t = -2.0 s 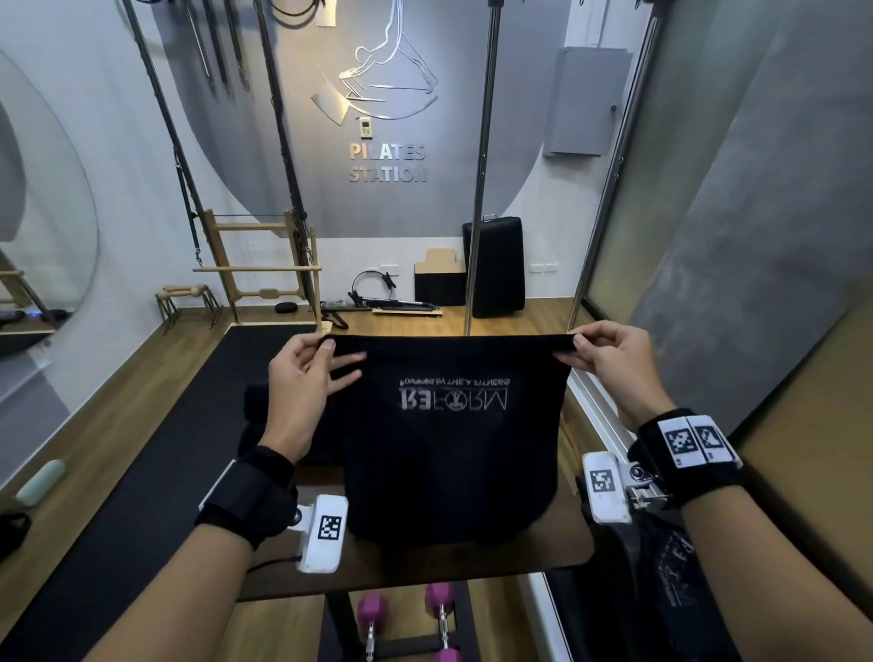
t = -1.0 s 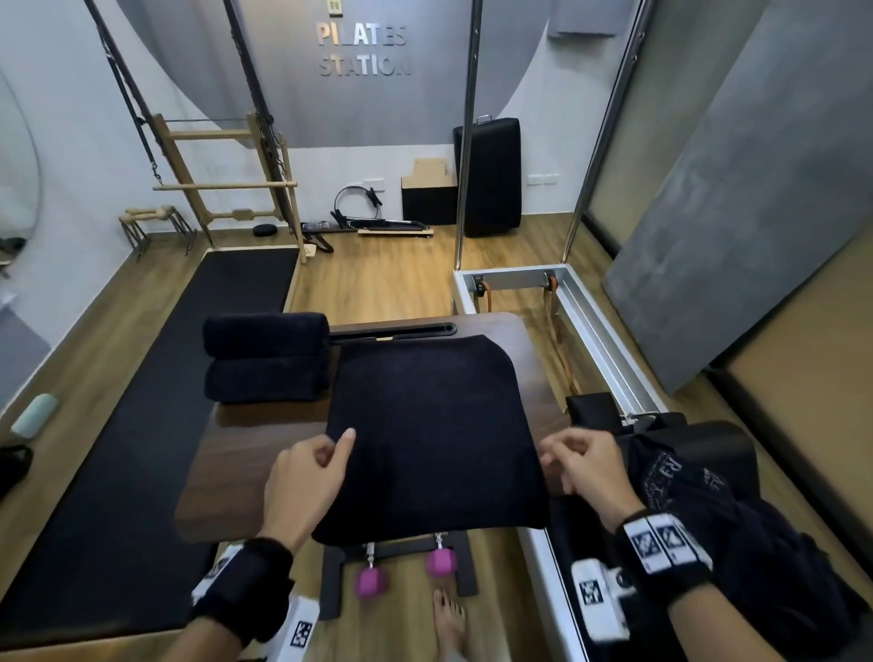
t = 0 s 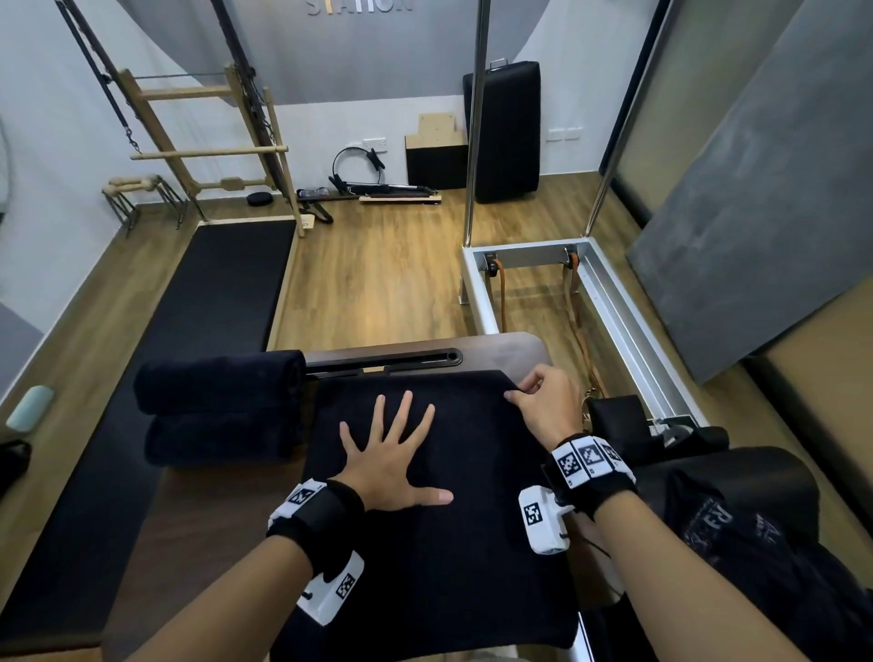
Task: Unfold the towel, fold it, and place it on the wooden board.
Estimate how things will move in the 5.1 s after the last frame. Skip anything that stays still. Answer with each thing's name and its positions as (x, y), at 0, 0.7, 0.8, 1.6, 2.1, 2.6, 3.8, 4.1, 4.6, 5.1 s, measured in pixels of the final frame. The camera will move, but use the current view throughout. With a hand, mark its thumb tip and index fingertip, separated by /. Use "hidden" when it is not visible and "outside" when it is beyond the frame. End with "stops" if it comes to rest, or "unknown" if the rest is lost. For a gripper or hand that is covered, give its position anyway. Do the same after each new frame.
black towel with white logo: (436, 505) (433, 509) (431, 513) (430, 509) (416, 523) (415, 536) (438, 437) (428, 440) (425, 482) (425, 509)
left hand: (451, 502)/(431, 412) (453, 504)/(430, 414) (453, 504)/(428, 414) (426, 505)/(415, 439) outside/(361, 587) outside/(314, 634) (331, 388)/(322, 384) (394, 420)/(383, 432) (404, 461)/(396, 453) (413, 626)/(406, 559)
right hand: (507, 393)/(522, 397) (537, 377)/(539, 378) (516, 375)/(522, 384) (526, 435)/(528, 429) outside/(488, 587) (536, 640)/(506, 600) (511, 367)/(516, 369) (505, 395)/(503, 395) (500, 544)/(490, 536) outside/(462, 614)

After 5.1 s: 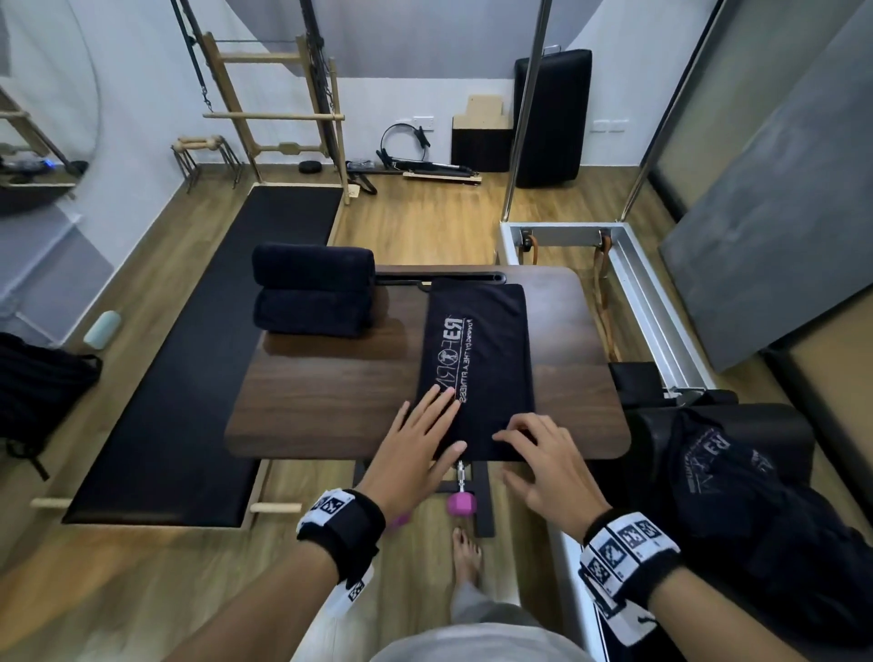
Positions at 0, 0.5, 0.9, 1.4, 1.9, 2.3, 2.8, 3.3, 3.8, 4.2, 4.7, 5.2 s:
black towel with white logo: (475, 366) (479, 368) (479, 366) (478, 364) (481, 358) (479, 353) (484, 351) (479, 345) (483, 343) (483, 329) (483, 328) (489, 310)
left hand: (459, 446)/(455, 404) (427, 446)/(436, 439) (431, 407)/(424, 403) (435, 398)/(422, 400) (482, 438)/(467, 413) (457, 388)/(460, 392) (466, 393)/(454, 370) (451, 356)/(449, 373) (460, 361)/(451, 342) (452, 326)/(446, 331) (449, 321)/(438, 323) (448, 276)/(436, 306)
right hand: (503, 479)/(498, 442) (520, 460)/(512, 444) (527, 437)/(515, 425) (510, 429)/(513, 426) (514, 409)/(510, 414) (496, 405)/(501, 381) (508, 387)/(499, 384) (488, 390)/(494, 360) (500, 355)/(494, 354) (495, 358)/(503, 331) (508, 321)/(511, 332) (514, 292)/(526, 295)

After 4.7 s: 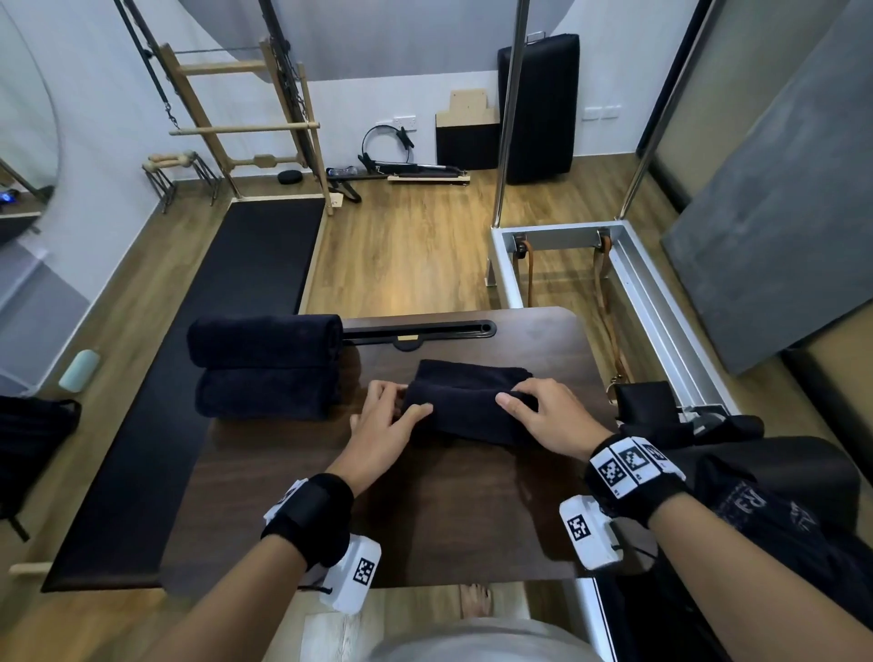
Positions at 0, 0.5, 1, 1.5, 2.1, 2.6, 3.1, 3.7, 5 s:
black towel with white logo: (469, 404) (476, 379) (471, 366) (461, 388) (357, 448) (247, 442) (253, 438) (253, 440) (254, 446)
left hand: (427, 403)/(416, 398) (424, 342)/(414, 373) (426, 341)/(414, 375) (416, 373)/(403, 372) (294, 424)/(291, 434) (189, 423)/(186, 429) (190, 425)/(197, 453) (192, 435)/(204, 449) (582, 516)/(574, 529)
right hand: (499, 395)/(504, 404) (503, 360)/(519, 356) (503, 350)/(523, 350) (507, 373)/(514, 374) (408, 438)/(417, 439) (295, 427)/(321, 423) (304, 419)/(326, 433) (300, 438)/(320, 434) (605, 545)/(591, 544)

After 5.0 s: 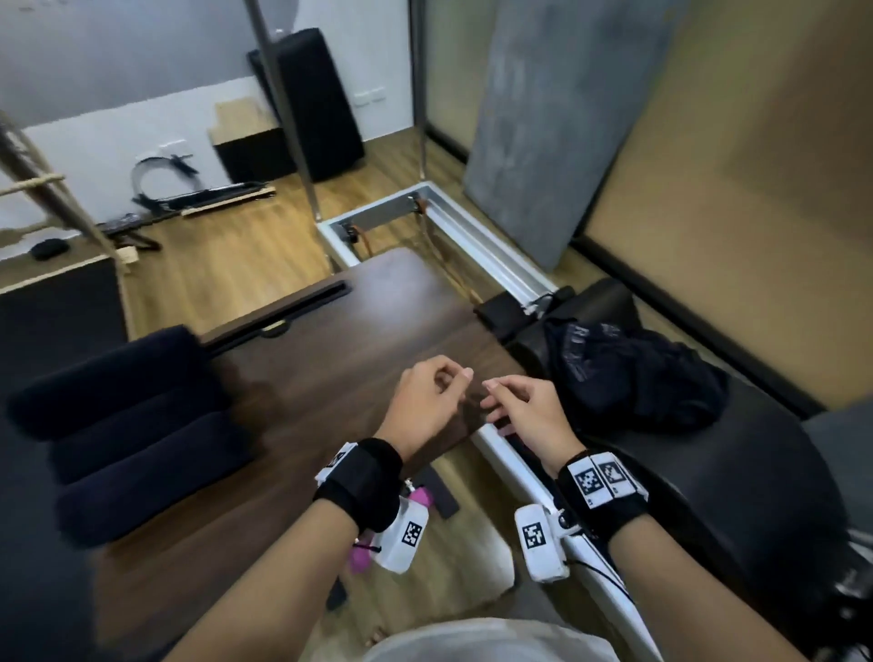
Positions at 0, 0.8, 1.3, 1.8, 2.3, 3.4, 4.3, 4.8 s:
black towel with white logo: (662, 382) (701, 348) (721, 334) (808, 305) (747, 490) outside outside (432, 481)
left hand: (468, 373)/(467, 385) (647, 348)/(650, 350) (667, 331)/(667, 331) (802, 261)/(776, 262) (653, 354)/(634, 374) (415, 570)/(431, 540) (173, 660)/outside (178, 404)/(171, 400)
right hand: (492, 386)/(484, 393) (689, 379)/(707, 358) (738, 322)/(739, 322) (762, 257)/(771, 246) (717, 434)/(737, 407) (606, 482)/(602, 495) (653, 367)/(655, 360) (520, 249)/(516, 257)

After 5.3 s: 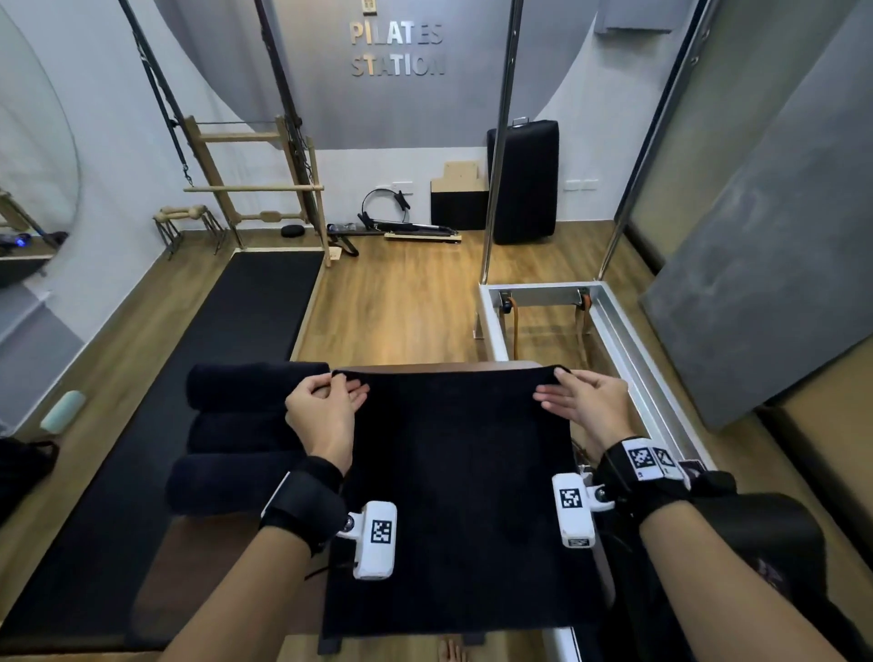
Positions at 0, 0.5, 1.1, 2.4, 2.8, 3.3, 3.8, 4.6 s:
black towel with white logo: (453, 494) (461, 488) (447, 508) (451, 521) (448, 504) (448, 487) (450, 500) (459, 447)
left hand: (338, 380)/(340, 377) (356, 377)/(361, 370) (372, 474)/(377, 494) (419, 395)/(407, 392) (383, 518)/(359, 511) (359, 523)/(342, 501) (377, 617)/(371, 603) (365, 408)/(369, 402)
right hand: (555, 372)/(556, 377) (526, 368)/(528, 366) (530, 466)/(525, 465) (481, 395)/(489, 392) (527, 522)/(543, 514) (544, 528)/(561, 490) (542, 611)/(543, 591) (548, 391)/(562, 393)

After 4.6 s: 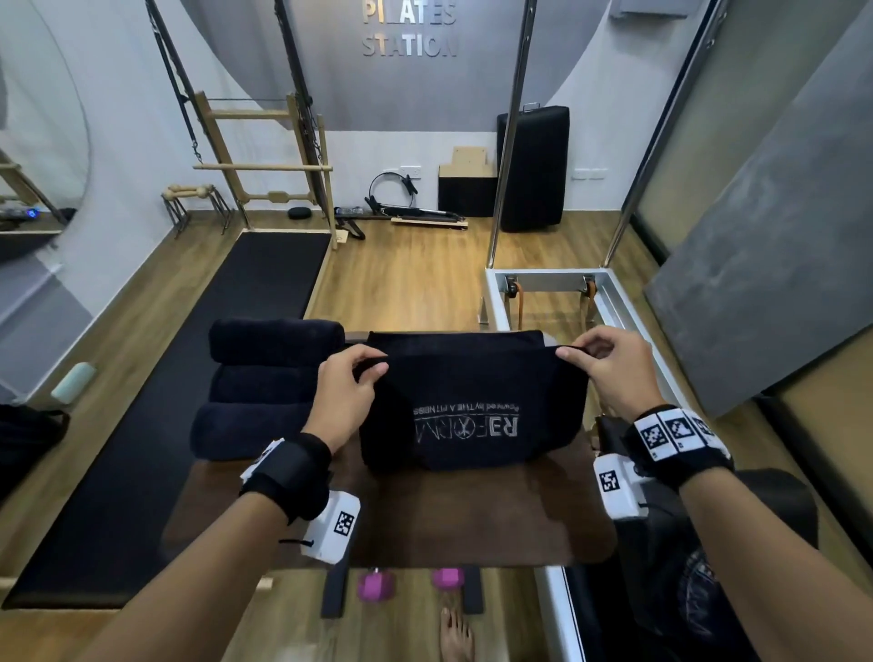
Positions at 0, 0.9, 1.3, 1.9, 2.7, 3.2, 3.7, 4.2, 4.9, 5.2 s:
black towel with white logo: (471, 403) (468, 396) (468, 390) (466, 337) (452, 360) (450, 398) (462, 409) (470, 312) (445, 456) (450, 456)
left hand: (381, 362)/(385, 356) (387, 341)/(390, 344) (390, 329)/(392, 331) (356, 295)/(346, 296) (285, 262)/(286, 256) (282, 291)/(292, 284) (263, 285)/(271, 285) (301, 245)/(312, 237) (346, 469)/(341, 501) (437, 404)/(423, 382)
right hand: (558, 351)/(572, 352) (531, 338)/(531, 336) (537, 336)/(539, 335) (594, 288)/(594, 290) (657, 267)/(650, 277) (675, 284)/(666, 291) (687, 272)/(680, 293) (662, 245)/(652, 254) (561, 489)/(560, 509) (535, 400)/(528, 405)

